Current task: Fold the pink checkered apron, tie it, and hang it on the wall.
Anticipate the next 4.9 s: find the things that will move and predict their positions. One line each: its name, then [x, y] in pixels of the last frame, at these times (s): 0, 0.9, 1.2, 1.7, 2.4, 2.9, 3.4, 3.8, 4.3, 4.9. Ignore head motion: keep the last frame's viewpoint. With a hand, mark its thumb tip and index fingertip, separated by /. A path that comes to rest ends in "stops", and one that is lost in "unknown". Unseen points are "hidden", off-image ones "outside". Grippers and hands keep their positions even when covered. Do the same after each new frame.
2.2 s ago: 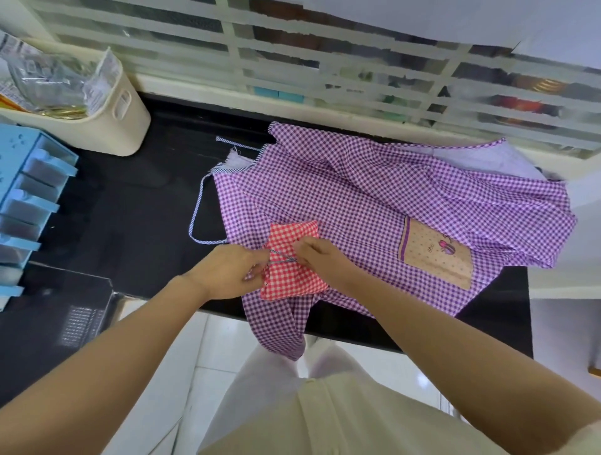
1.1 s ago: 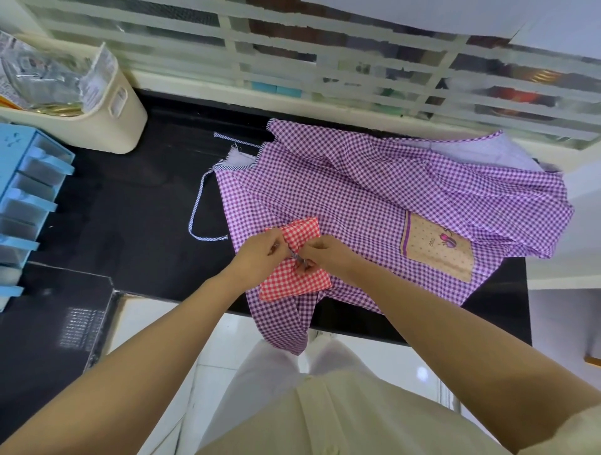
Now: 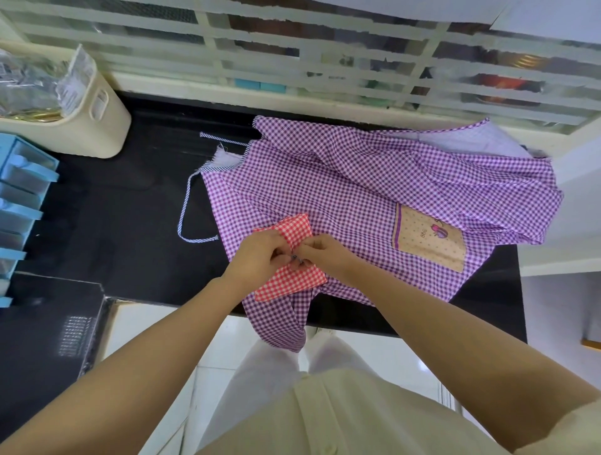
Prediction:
pink checkered apron: [289, 258] [290, 256] [286, 251] [284, 250] [287, 253] [286, 251] [285, 252] [281, 246] stops
left hand: [288, 252]/[291, 252] [297, 244]/[296, 237] [286, 245]/[284, 242] [283, 249]/[281, 244] [288, 249]/[291, 256] [301, 247]/[302, 246] [280, 238]/[296, 238] [274, 236]/[281, 225] [276, 234]/[278, 223] [280, 242]/[278, 222]
right hand: [295, 252]/[296, 266] [297, 243]/[297, 244] [301, 239]/[296, 234] [297, 248]/[300, 248] [305, 244]/[311, 247] [297, 237]/[299, 248] [289, 247]/[288, 235] [292, 248]/[297, 248] [282, 244]/[284, 244] [282, 235]/[287, 247]

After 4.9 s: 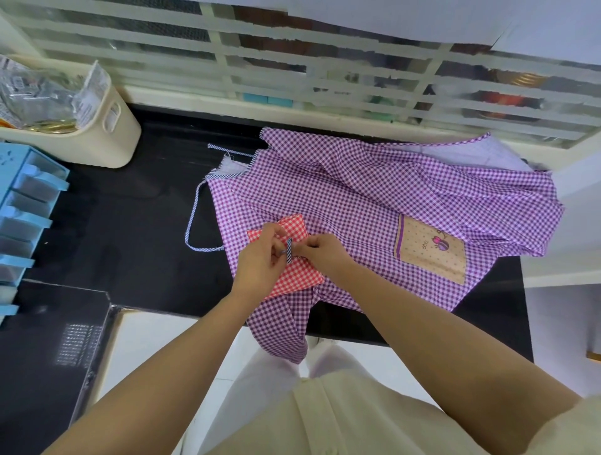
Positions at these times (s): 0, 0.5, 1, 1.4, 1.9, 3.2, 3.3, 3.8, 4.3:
pink checkered apron: [289, 256] [288, 258] [290, 256] [285, 254] [286, 253] [144, 267] [108, 279] outside hidden
left hand: [286, 252]/[284, 233] [281, 248]/[286, 233] [288, 260]/[288, 254] [277, 257]/[276, 256] [290, 262]/[283, 250] [106, 263]/[110, 260] [70, 277]/[63, 276] outside unknown
right hand: [288, 245]/[293, 257] [287, 250]/[286, 254] [290, 249]/[290, 261] [296, 249]/[295, 255] [305, 245]/[309, 255] [168, 253]/[171, 226] [133, 261]/[136, 231] outside unknown

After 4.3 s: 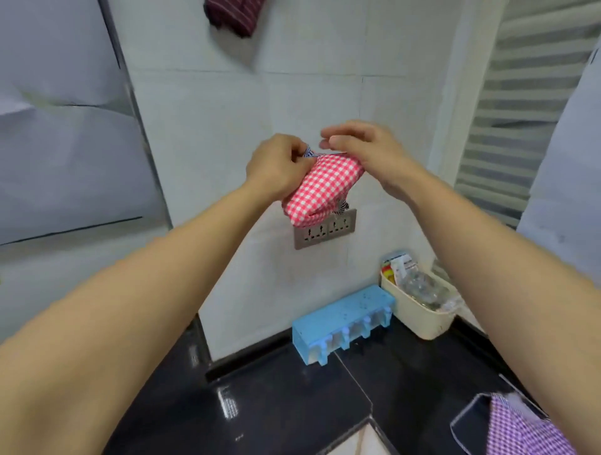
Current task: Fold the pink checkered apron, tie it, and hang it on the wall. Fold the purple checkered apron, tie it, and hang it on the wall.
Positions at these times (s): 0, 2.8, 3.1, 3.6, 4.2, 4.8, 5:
pink checkered apron: [323, 188] outside outside outside hidden hidden hidden
left hand: [314, 154]/[308, 166] outside outside outside [312, 156]/[327, 148] outside outside
right hand: [332, 142]/[323, 137] outside outside outside [355, 138]/[339, 134] outside outside

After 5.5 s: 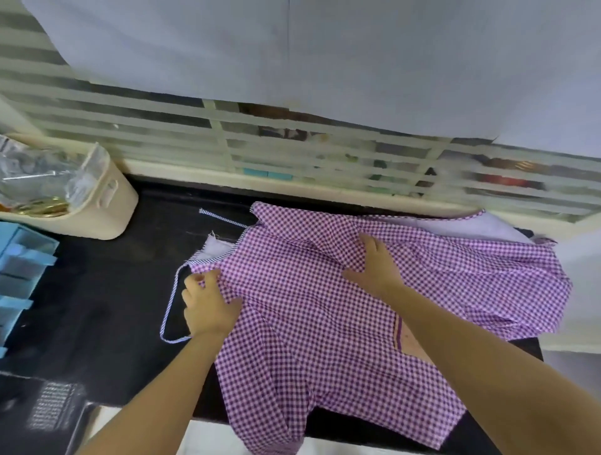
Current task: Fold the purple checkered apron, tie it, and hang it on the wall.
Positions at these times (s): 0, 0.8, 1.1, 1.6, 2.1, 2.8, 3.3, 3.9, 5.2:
purple checkered apron: [352, 305] [320, 315] [328, 320] [342, 332] [358, 402] outside outside outside outside
left hand: [241, 297]/[216, 270] [230, 283]/[206, 259] [230, 292]/[198, 268] [208, 334]/[195, 339] outside/[202, 422] outside outside outside outside
right hand: [344, 270]/[363, 236] [346, 292]/[351, 263] [364, 256]/[369, 239] [283, 286]/[289, 280] outside/[274, 439] unknown

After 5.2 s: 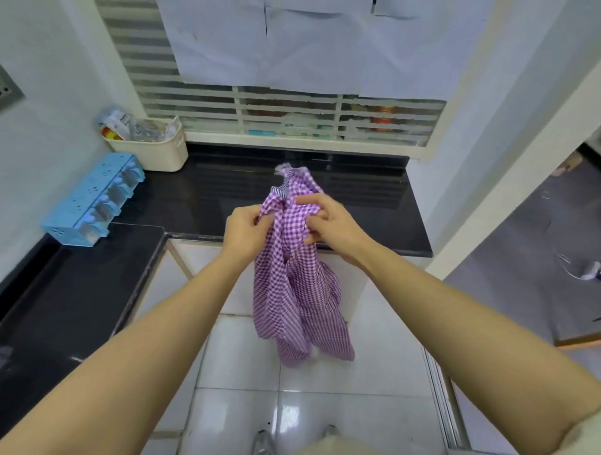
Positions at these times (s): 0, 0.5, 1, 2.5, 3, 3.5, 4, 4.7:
purple checkered apron: [296, 272] [305, 266] [298, 271] [292, 298] [298, 288] [309, 311] [332, 295] [334, 265]
left hand: [275, 209]/[272, 228] [246, 195]/[248, 203] [237, 195]/[249, 201] [260, 230]/[246, 240] [261, 222]/[253, 222] [271, 262]/[255, 262] [303, 238]/[295, 243] [302, 237]/[303, 239]
right hand: [310, 220]/[298, 203] [354, 218]/[357, 212] [353, 214]/[360, 225] [349, 237]/[366, 248] [353, 211]/[356, 227] [357, 261]/[367, 269] [353, 232]/[365, 239] [339, 197]/[340, 204]

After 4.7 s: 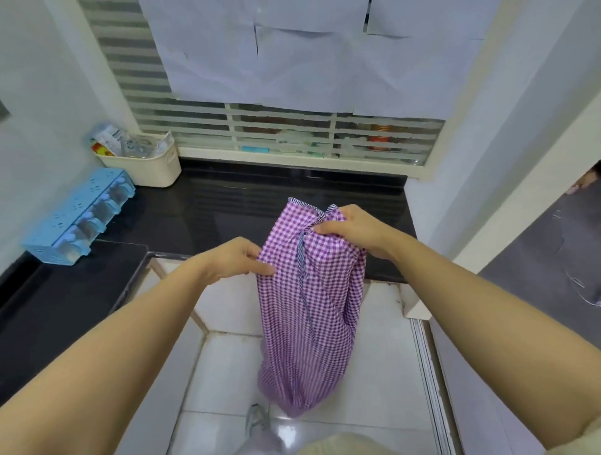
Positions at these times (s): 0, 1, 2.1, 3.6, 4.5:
purple checkered apron: [308, 300] [302, 204] [252, 191] [272, 216] [293, 210]
left hand: [275, 268]/[277, 269] [305, 135]/[297, 130] [210, 137]/[206, 140] [188, 172]/[176, 178] [309, 195]/[312, 197]
right hand: [314, 226]/[316, 233] [304, 135]/[315, 139] [284, 151]/[292, 141] [305, 204]/[313, 198] [376, 221]/[377, 221]

